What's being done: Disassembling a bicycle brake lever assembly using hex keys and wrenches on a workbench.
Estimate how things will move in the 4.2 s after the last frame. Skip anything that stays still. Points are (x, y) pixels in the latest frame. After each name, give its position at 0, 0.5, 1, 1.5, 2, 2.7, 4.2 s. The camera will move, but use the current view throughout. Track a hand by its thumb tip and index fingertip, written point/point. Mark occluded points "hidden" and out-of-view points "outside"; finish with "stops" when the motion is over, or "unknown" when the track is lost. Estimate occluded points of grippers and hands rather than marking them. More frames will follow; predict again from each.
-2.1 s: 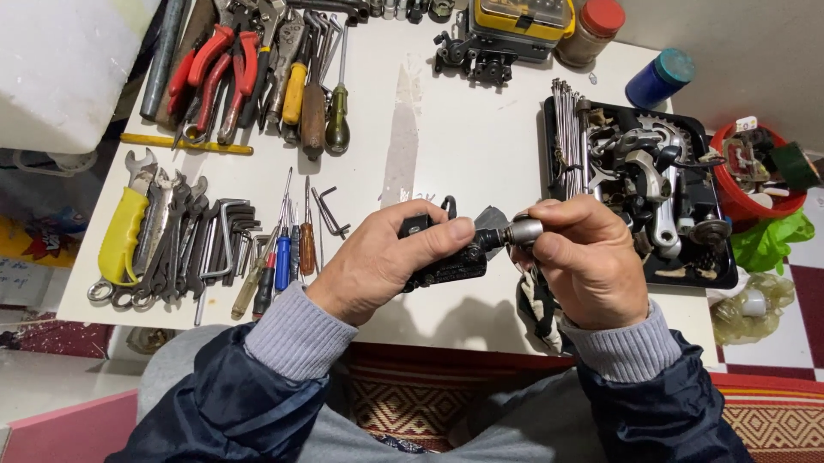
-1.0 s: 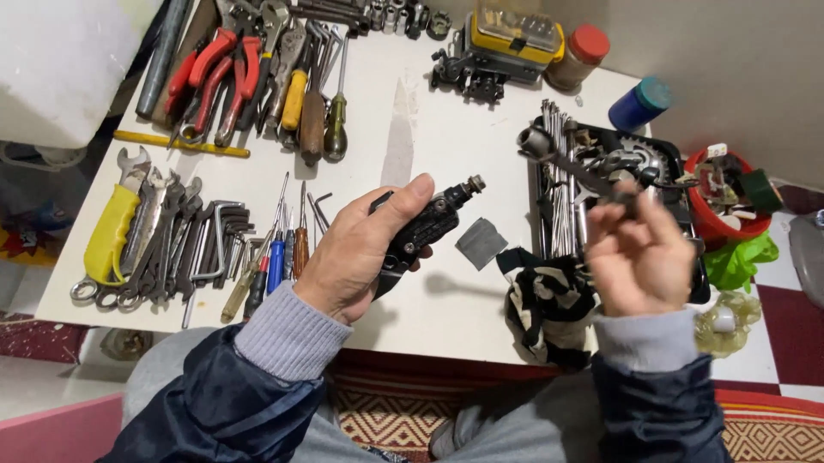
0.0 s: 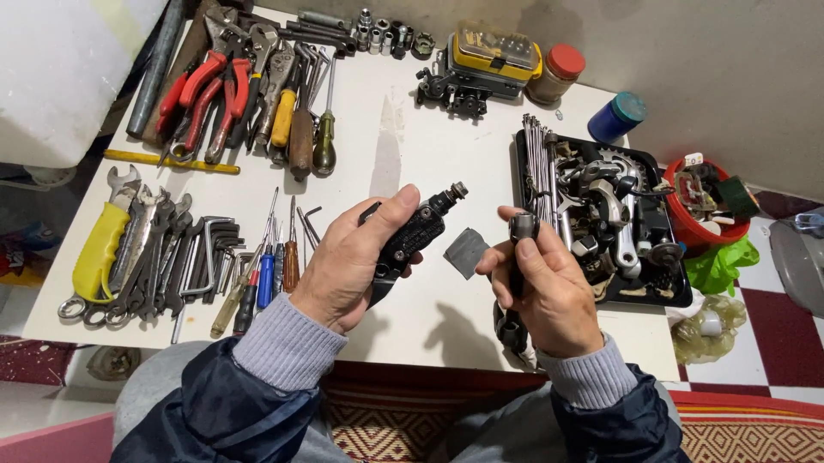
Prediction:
black brake lever assembly with silver lever: (412, 235) (430, 252) (445, 265) (443, 269) (437, 261) (441, 265) (446, 286)
double-ended socket wrench: (518, 273) (535, 279) (544, 293) (540, 308) (545, 286) (529, 267) (538, 313)
metal banjo bolt: (457, 192) (481, 216) (498, 237) (506, 249) (493, 236) (497, 240) hidden
left hand: (412, 191)/(413, 222) (448, 214)/(435, 234) (474, 238)/(455, 243) (473, 252)/(453, 247) (461, 242)/(440, 246) (467, 244)/(440, 252) (465, 244)/(462, 271)
right hand: (524, 240)/(502, 213) (546, 239)/(517, 216) (555, 234)/(499, 225) (544, 236)/(478, 230) (547, 242)/(515, 217) (520, 251)/(530, 230) (546, 282)/(511, 307)

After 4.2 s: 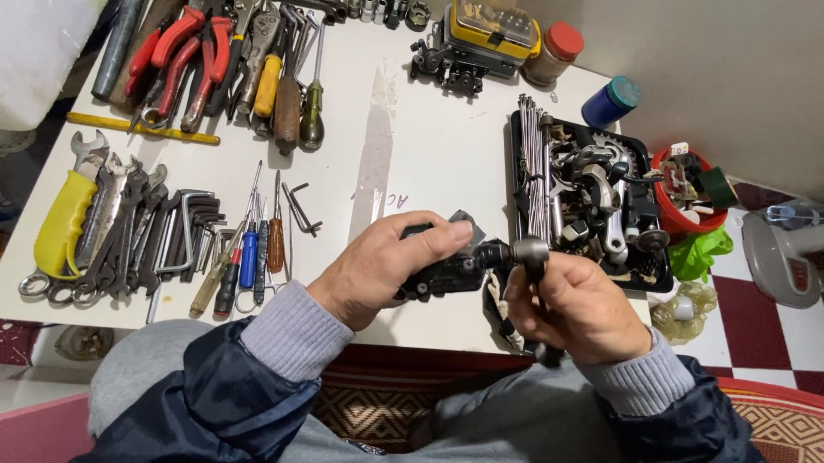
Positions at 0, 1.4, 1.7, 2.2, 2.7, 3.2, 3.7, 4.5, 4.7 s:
black brake lever assembly with silver lever: (447, 269) (441, 222) (427, 211) (443, 266) (441, 258) (442, 257) (429, 230) (425, 223) (439, 258)
double-ended socket wrench: (538, 298) (512, 235) (499, 253) (512, 257) (520, 220) (526, 209) (513, 243) (500, 269) (524, 255)
left hand: (469, 226)/(462, 254) (481, 229)/(430, 207) (463, 202)/(424, 200) (477, 244)/(439, 257) (479, 262)/(454, 241) (482, 266)/(448, 254) (467, 234)/(409, 234) (459, 204)/(428, 226) (465, 223)/(445, 250)
right hand: (548, 267)/(510, 292) (516, 245)/(526, 265) (495, 255)/(483, 237) (500, 259)/(482, 237) (518, 217)/(496, 219) (509, 203)/(509, 208) (538, 235)/(550, 262) (490, 276)/(472, 244) (493, 260)/(473, 245)

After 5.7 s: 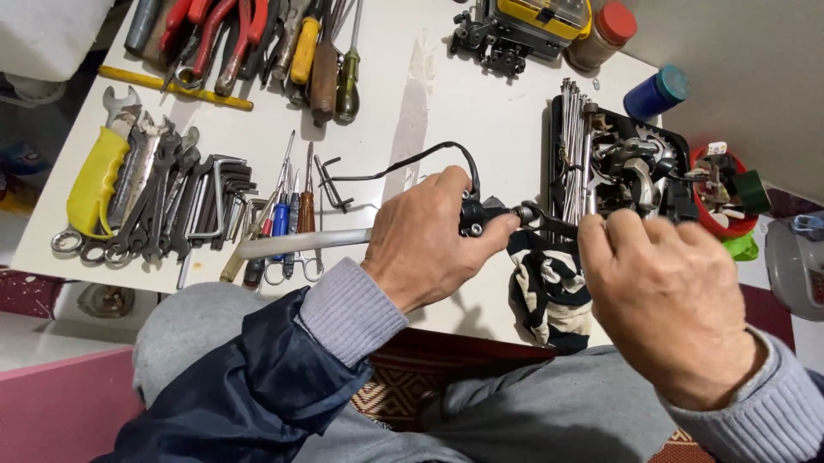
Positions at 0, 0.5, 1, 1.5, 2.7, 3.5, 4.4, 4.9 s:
black brake lever assembly with silver lever: (474, 216) (484, 231) (475, 217) (471, 214) (493, 223) (482, 238) (480, 228) (479, 227)
double-ended socket wrench: (572, 233) (539, 244) (573, 236) (565, 236) (555, 240) (604, 237) (617, 245) (609, 233)
metal banjo bolt: hidden hidden (535, 210) (532, 210) (543, 203) (561, 217) (550, 223) (548, 221)
left hand: (513, 219)/(461, 214) (507, 198)/(479, 222) (510, 199)/(470, 214) (513, 201)/(471, 208) (532, 230)/(489, 193) (513, 193)/(505, 233) (520, 216)/(480, 221) (519, 219)/(476, 218)
right hand: (594, 226)/(610, 252) (535, 255)/(524, 244) (573, 202)/(538, 223) (584, 193)/(534, 191) (558, 241)/(557, 193) (607, 245)/(615, 185) (557, 240)/(556, 211) (554, 232)/(543, 210)

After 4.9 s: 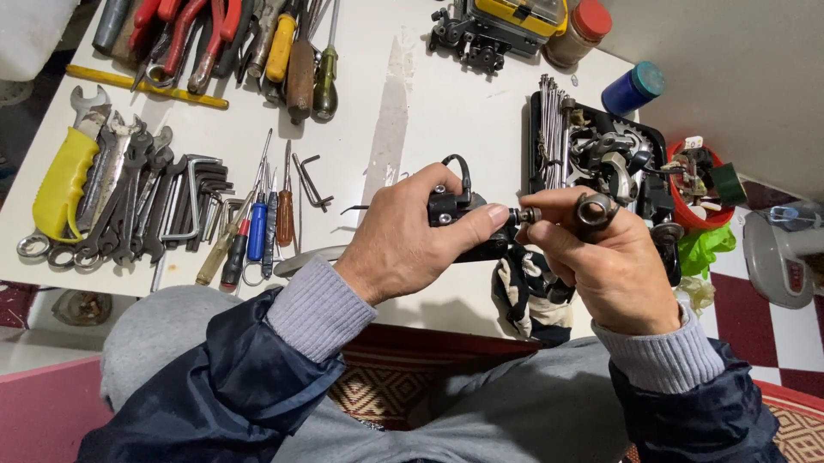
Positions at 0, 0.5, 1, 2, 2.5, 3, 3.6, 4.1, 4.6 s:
right hand: (535, 225)/(525, 204) (539, 216)/(525, 216) (540, 205)/(534, 231) (540, 208)/(538, 232) (535, 233)/(534, 202) (531, 234)/(528, 210) (534, 231)/(528, 200) (530, 238)/(532, 207) (529, 231)/(526, 193)

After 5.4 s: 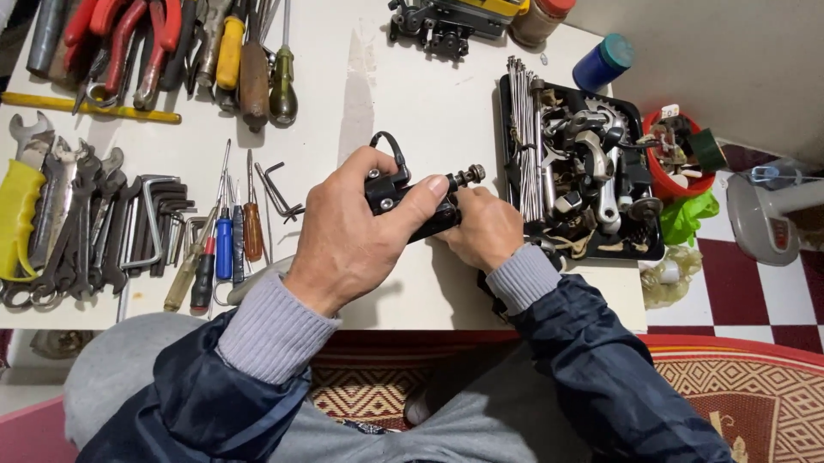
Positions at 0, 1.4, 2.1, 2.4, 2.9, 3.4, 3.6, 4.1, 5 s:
black brake lever assembly with silver lever: (406, 203) (454, 234) (480, 250) (459, 241) (404, 231) (413, 231) (416, 236) stops
double-ended socket wrench: (489, 277) (689, 331) (696, 285) (581, 251) (527, 222) (525, 222) (532, 227) (530, 223) (526, 221)
metal banjo bolt: (471, 174) (520, 218) (542, 235) (518, 224) (461, 213) (467, 214) (470, 222) stops
left hand: (439, 183)/(403, 188) (490, 218)/(453, 221) (513, 243)/(482, 235) (492, 239)/(460, 228) (437, 220)/(400, 222) (447, 224)/(407, 219) (449, 228)/(413, 222) stops
right hand: (425, 224)/(461, 208) (659, 292)/(675, 292) (654, 265)/(638, 253) (539, 227)/(520, 224) (475, 214)/(470, 203) (485, 203)/(479, 220) (481, 222)/(475, 210) (481, 220)/(472, 220) (494, 201)/(479, 223)

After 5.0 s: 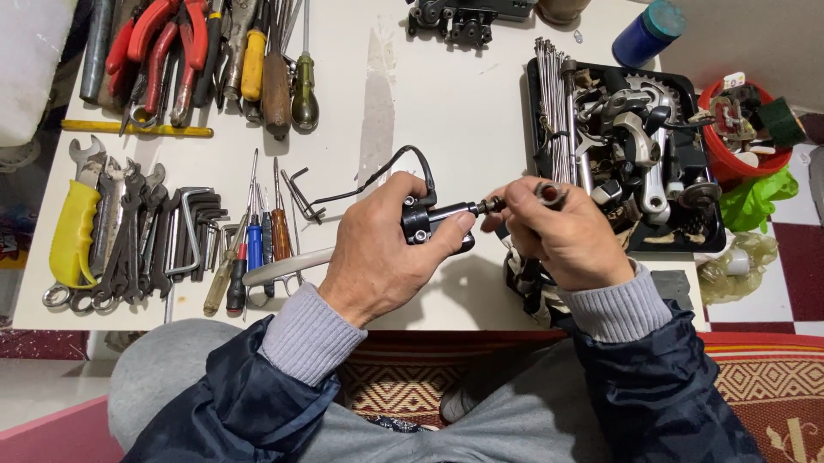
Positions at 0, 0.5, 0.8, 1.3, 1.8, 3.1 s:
black brake lever assembly with silver lever: (433, 224) (432, 222) (434, 224) (433, 223) (428, 218) (418, 200)
double-ended socket wrench: (547, 203) (555, 204) (552, 204) (559, 204) (524, 198) (485, 174)
metal banjo bolt: (489, 206) (491, 206) (488, 210) (493, 205) (482, 186) (460, 186)
left hand: (464, 218)/(425, 205) (467, 217)/(428, 203) (469, 222)/(427, 208) (466, 217)/(427, 207) (461, 205)/(425, 203) (409, 144)/(419, 197)
right hand: (511, 184)/(498, 208) (508, 198)/(488, 190) (500, 208)/(494, 203) (500, 219)/(498, 197) (478, 201)/(486, 186) (464, 183)/(472, 165)

